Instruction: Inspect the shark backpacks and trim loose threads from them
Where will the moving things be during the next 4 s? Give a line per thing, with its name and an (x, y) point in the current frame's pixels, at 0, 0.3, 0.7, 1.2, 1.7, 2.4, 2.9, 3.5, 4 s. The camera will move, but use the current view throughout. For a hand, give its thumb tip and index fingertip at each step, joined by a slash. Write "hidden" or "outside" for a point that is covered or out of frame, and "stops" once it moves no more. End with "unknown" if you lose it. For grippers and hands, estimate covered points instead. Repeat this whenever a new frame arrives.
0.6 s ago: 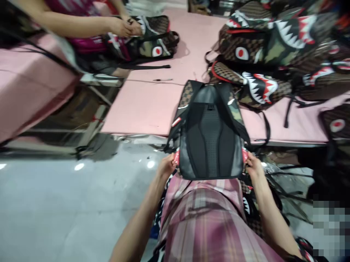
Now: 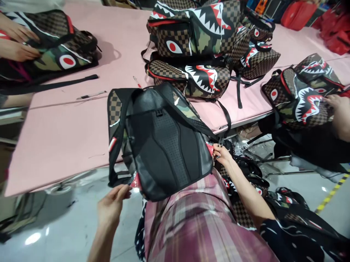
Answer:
small black thread snips: (220, 145) (219, 145) (218, 144) (209, 150) (151, 176) (147, 178) (145, 176) (145, 178) (148, 179)
left hand: (130, 187)/(127, 190) (137, 182)/(138, 179) (151, 171)/(141, 172) (141, 178)/(139, 179) (142, 175)/(144, 176) (141, 175)/(144, 176) (140, 174)/(140, 177) (143, 175)/(142, 178) (143, 176)/(143, 178)
right hand: (211, 145)/(216, 150) (211, 146)/(217, 149) (211, 144)/(217, 147) (200, 152)/(205, 142) (150, 181)/(152, 177) (148, 182)/(151, 179) (146, 180)/(150, 178) (145, 186)/(148, 183) (151, 181)/(154, 177)

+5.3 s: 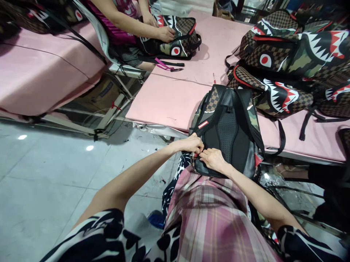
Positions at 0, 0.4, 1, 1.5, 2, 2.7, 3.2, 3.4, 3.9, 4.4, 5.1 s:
small black thread snips: (199, 156) (201, 159) (195, 160) (199, 159) (197, 159) (198, 159) (206, 160) (208, 161) (207, 160) (208, 160) (197, 158)
left hand: (199, 151)/(199, 154) (200, 151)/(199, 153) (197, 150)/(197, 153) (190, 150)/(192, 152) (190, 150)/(192, 152) (188, 152)/(191, 151) (193, 161)/(194, 163) (188, 170)/(185, 176) (192, 161)/(193, 160) (185, 156)/(188, 156) (191, 160)/(193, 159)
right hand: (200, 159)/(201, 158) (201, 164)/(201, 158) (200, 166)/(197, 166) (200, 161)/(201, 158) (199, 160)/(199, 158) (200, 160)/(201, 159) (206, 160)/(207, 158) (206, 161)/(207, 158) (206, 161)/(206, 157) (206, 161)/(206, 157) (200, 159)/(199, 155)

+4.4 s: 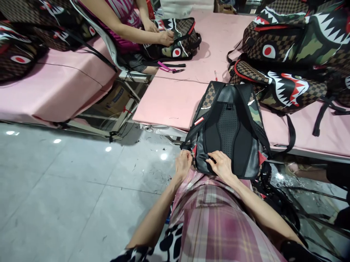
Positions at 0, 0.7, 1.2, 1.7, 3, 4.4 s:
small black thread snips: (208, 158) (198, 156) (195, 156) (206, 151) (209, 159) (209, 162)
left hand: (187, 154)/(189, 155) (192, 158)/(195, 157) (193, 157)/(195, 158) (181, 160)/(178, 166) (207, 146)/(207, 145) (212, 148)/(209, 144)
right hand: (207, 159)/(207, 155) (201, 157)/(200, 154) (198, 159)/(197, 159) (199, 156)/(203, 148) (210, 162)/(210, 159) (208, 163)/(207, 164)

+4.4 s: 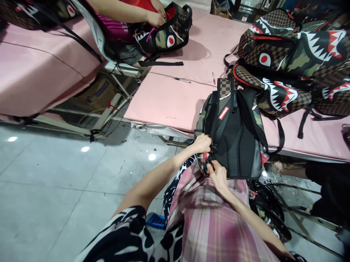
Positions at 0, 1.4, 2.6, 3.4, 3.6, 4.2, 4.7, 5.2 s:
checkered shark backpack with black padded back: (230, 131) (230, 130) (231, 131) (231, 132) (231, 132) (232, 137) (226, 136) (224, 136)
small black thread snips: (210, 163) (212, 161) hidden (211, 161) (214, 163) (245, 162) (273, 161) (270, 163)
left hand: (212, 150)/(209, 145) (214, 151)/(212, 144) (210, 149)/(212, 147) (214, 153)/(214, 148) (214, 153)/(214, 148) (211, 150)/(208, 152) (199, 150)/(196, 151) (191, 147)/(190, 146)
right hand: (209, 165)/(207, 165) (214, 165)/(212, 159) unknown

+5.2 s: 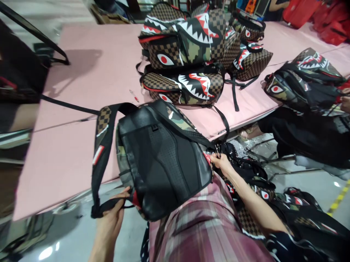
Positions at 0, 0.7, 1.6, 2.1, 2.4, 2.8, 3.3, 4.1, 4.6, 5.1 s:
checkered shark backpack with black padded back: (160, 159) (161, 153) (161, 150) (159, 154) (157, 153) (165, 153) (159, 156) (166, 160) (163, 161) (162, 156)
small black thread snips: (218, 154) (191, 100) hidden hidden hidden hidden (205, 111) (166, 136) (172, 145) (204, 139)
left hand: (125, 198)/(125, 197) (116, 132)/(112, 128) (98, 133)/(117, 133) (98, 135)/(117, 133) (98, 135)/(118, 131) (95, 132)/(117, 131) (90, 132)/(92, 128) (155, 123)/(148, 125) (137, 152)/(140, 143) (96, 180)/(87, 170)
right hand: (211, 157)/(215, 162) (186, 104)/(186, 106) (188, 103)/(181, 114) (191, 107)/(181, 113) (191, 106)/(180, 113) (190, 106)/(182, 113) (196, 112)/(196, 112) (166, 133)/(169, 135) (181, 141)/(167, 137) (199, 140)/(201, 135)

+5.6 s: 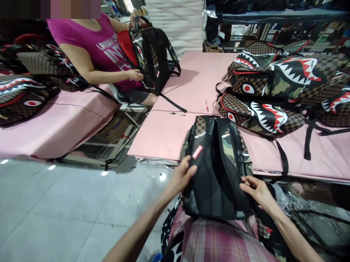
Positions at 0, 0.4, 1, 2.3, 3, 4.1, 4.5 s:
small black thread snips: (249, 183) (213, 146) (202, 134) (207, 130) (212, 150) (198, 161) (200, 161)
left hand: (196, 168)/(193, 158) (213, 178)/(205, 176) (197, 137)/(198, 134) (183, 133)/(182, 135) (215, 195)/(211, 177) (214, 193)/(212, 180) (214, 192)/(212, 180)
right hand: (240, 184)/(239, 182) (213, 147)/(209, 143) (204, 135)/(205, 132) (207, 133)/(206, 131) (206, 150)/(207, 142) (200, 163)/(200, 162) (199, 163)/(201, 164)

